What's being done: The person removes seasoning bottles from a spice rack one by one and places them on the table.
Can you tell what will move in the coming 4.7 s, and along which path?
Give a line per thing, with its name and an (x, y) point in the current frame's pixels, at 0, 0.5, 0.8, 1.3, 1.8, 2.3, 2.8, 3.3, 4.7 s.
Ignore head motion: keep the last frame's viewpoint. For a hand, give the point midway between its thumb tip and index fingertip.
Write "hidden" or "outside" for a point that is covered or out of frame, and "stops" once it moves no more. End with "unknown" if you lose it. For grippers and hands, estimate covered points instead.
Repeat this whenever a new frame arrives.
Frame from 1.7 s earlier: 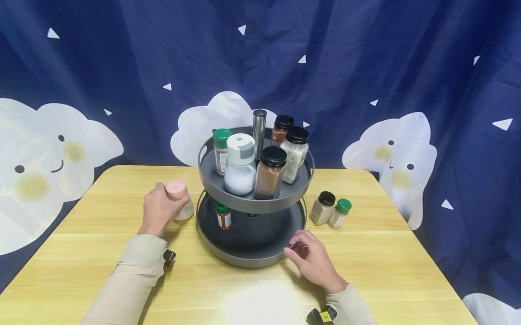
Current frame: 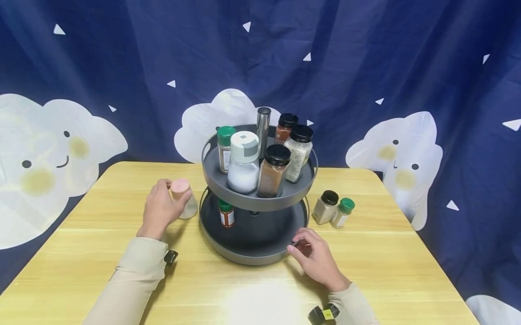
small green-capped bottle of red spice: (226, 213) (226, 213) (226, 213) (227, 214) (227, 214) (226, 214) (223, 211) (220, 209) (206, 202)
left hand: (176, 188) (185, 185) (204, 193) (224, 204) (225, 203) (224, 203) (221, 204) (217, 202) (203, 196)

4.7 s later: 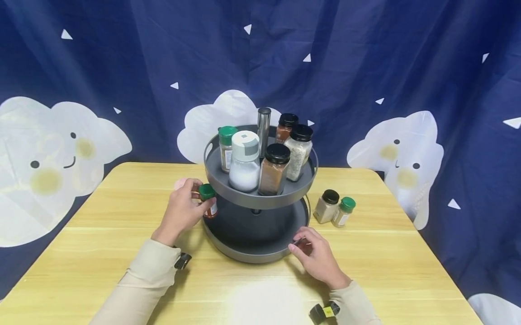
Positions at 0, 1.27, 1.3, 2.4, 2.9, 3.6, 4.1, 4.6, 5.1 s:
small green-capped bottle of red spice: (208, 201) (195, 199) (194, 199) (187, 204) (187, 208) (188, 212) stops
left hand: (205, 195) (191, 191) (190, 191) (182, 197) (182, 202) (182, 205) stops

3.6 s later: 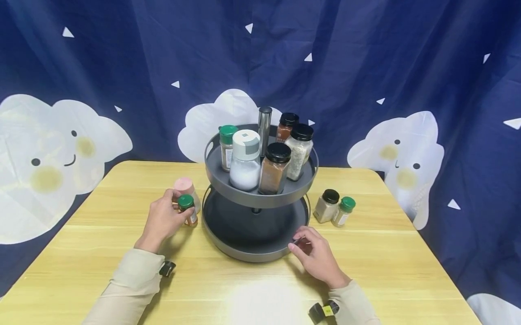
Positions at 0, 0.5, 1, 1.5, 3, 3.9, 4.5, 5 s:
left hand: (183, 203) (183, 205) (183, 206) (183, 206) (180, 204) (201, 212) (218, 227) (220, 239)

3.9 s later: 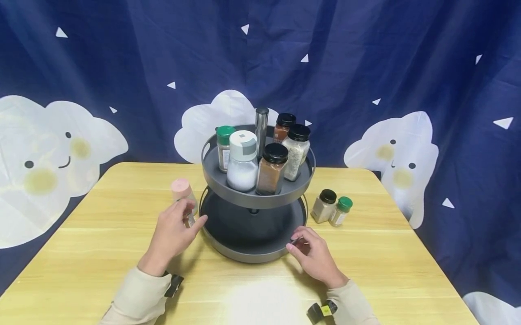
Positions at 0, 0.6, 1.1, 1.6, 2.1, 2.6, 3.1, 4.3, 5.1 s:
left hand: (198, 214) (215, 228) (218, 241) stops
right hand: (288, 245) (288, 245) (288, 245) (289, 245) (288, 243) (301, 220) (321, 180) (298, 147) (297, 148)

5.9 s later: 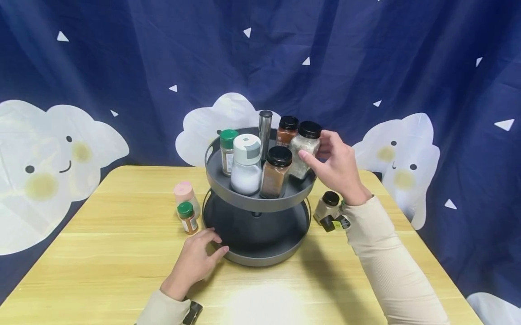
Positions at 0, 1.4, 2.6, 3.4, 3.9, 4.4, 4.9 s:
black-lidded jar of white speckled seasoning: (304, 150) (326, 138) (346, 147) (343, 165) (339, 178) (338, 187) (335, 196)
right hand: (309, 145) (334, 132) (354, 142) (350, 157) (348, 169) (345, 179) (340, 190)

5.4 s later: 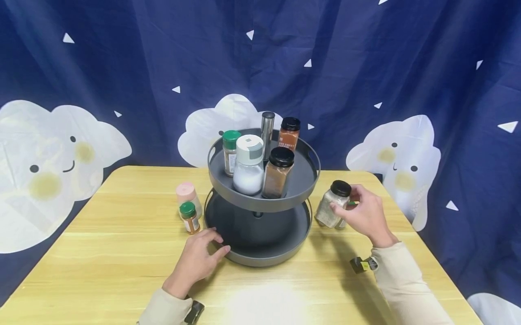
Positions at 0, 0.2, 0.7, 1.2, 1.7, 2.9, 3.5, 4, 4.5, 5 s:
black-lidded jar of white speckled seasoning: (334, 203) (332, 206) (330, 210) (329, 214) (328, 215) (325, 221) stops
right hand: (338, 199) (337, 202) (334, 206) (334, 210) (332, 213) (329, 217) stops

